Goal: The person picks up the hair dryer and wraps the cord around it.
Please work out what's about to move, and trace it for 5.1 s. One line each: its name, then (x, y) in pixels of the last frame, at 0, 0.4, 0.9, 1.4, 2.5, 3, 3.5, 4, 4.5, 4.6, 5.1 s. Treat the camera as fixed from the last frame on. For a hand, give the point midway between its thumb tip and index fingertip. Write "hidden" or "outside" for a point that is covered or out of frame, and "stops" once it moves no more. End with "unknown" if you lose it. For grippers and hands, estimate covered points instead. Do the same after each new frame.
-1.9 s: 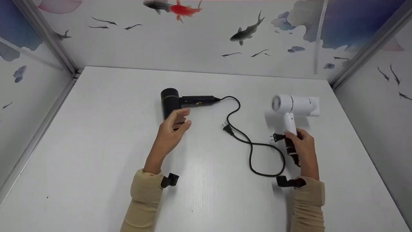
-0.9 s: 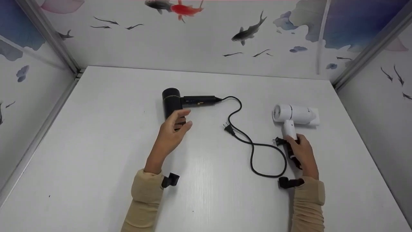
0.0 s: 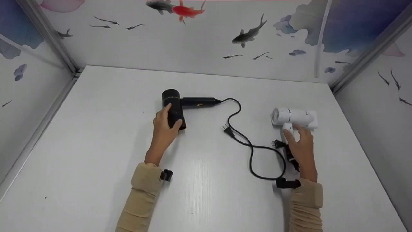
black hair dryer with cord: (180, 102) (180, 102) (181, 105) (183, 106) (191, 101) (212, 108) (216, 120) (204, 125) (194, 121) (195, 122) (196, 129)
left hand: (179, 113) (178, 110) (180, 114) (174, 117) (182, 116) (193, 123) (197, 126) (197, 122) (188, 117) (188, 118) (193, 122)
right hand: (291, 128) (272, 126) (263, 131) (262, 132) (265, 130) (265, 126) (262, 136) (257, 138) (270, 139) (270, 139) (264, 142)

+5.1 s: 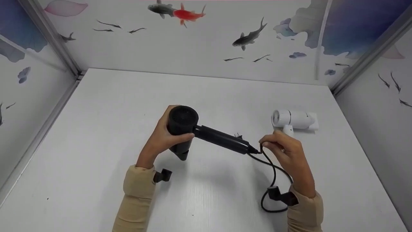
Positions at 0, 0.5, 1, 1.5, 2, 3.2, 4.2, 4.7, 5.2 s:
black hair dryer with cord: (196, 131) (199, 134) (202, 129) (199, 123) (202, 131) (193, 121) (211, 135) (210, 142) (206, 143)
left hand: (193, 123) (196, 123) (196, 120) (194, 117) (198, 123) (186, 114) (207, 126) (207, 132) (202, 132)
right hand: (264, 144) (263, 142) (258, 140) (245, 150) (264, 145) (241, 148) (273, 144) (269, 146) (264, 151)

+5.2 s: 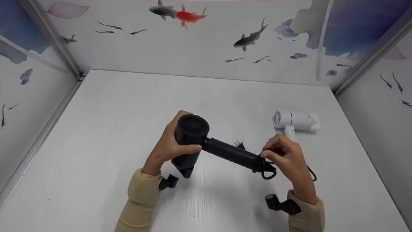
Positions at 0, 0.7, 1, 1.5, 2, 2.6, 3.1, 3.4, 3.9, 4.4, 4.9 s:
black hair dryer with cord: (207, 144) (192, 128) (192, 122) (199, 120) (207, 131) (209, 142) (205, 143) (202, 144) (194, 140) (197, 133) (187, 117)
left hand: (203, 134) (185, 121) (186, 116) (193, 116) (201, 125) (205, 132) (201, 134) (199, 133) (189, 129) (190, 122) (180, 112)
right hand: (265, 153) (248, 150) (244, 146) (253, 144) (262, 143) (264, 151) (261, 151) (260, 149) (259, 138) (243, 147) (242, 148)

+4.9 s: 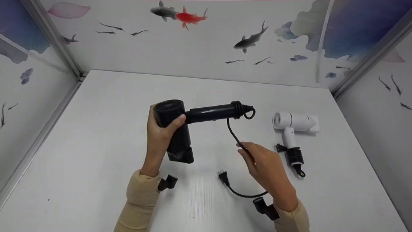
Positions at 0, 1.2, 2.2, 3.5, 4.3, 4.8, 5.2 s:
black hair dryer with cord: (187, 117) (211, 143) (200, 130) (208, 133) (210, 143) (207, 145) (204, 142)
left hand: (181, 113) (206, 134) (194, 122) (203, 126) (206, 132) (204, 133) (201, 130)
right hand: (242, 149) (269, 140) (250, 149) (265, 141) (261, 147) stops

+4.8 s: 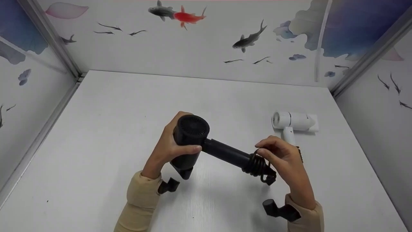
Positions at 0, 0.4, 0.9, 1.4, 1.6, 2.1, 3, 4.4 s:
black hair dryer with cord: (206, 146) (203, 143) (201, 136) (195, 124) (197, 124) (208, 134) (210, 148) (207, 139)
left hand: (203, 133) (200, 130) (195, 124) (190, 118) (191, 118) (203, 126) (208, 135) (202, 128)
right hand: (261, 149) (258, 148) (252, 154) (237, 153) (237, 156) (252, 151) (257, 153) (254, 148)

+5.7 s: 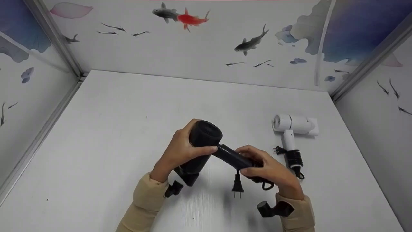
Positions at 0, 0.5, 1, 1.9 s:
black hair dryer with cord: (217, 150) (235, 125) (258, 114) (262, 124)
left hand: (216, 137) (204, 120) stops
right hand: (241, 163) (253, 144) (267, 133) (269, 137)

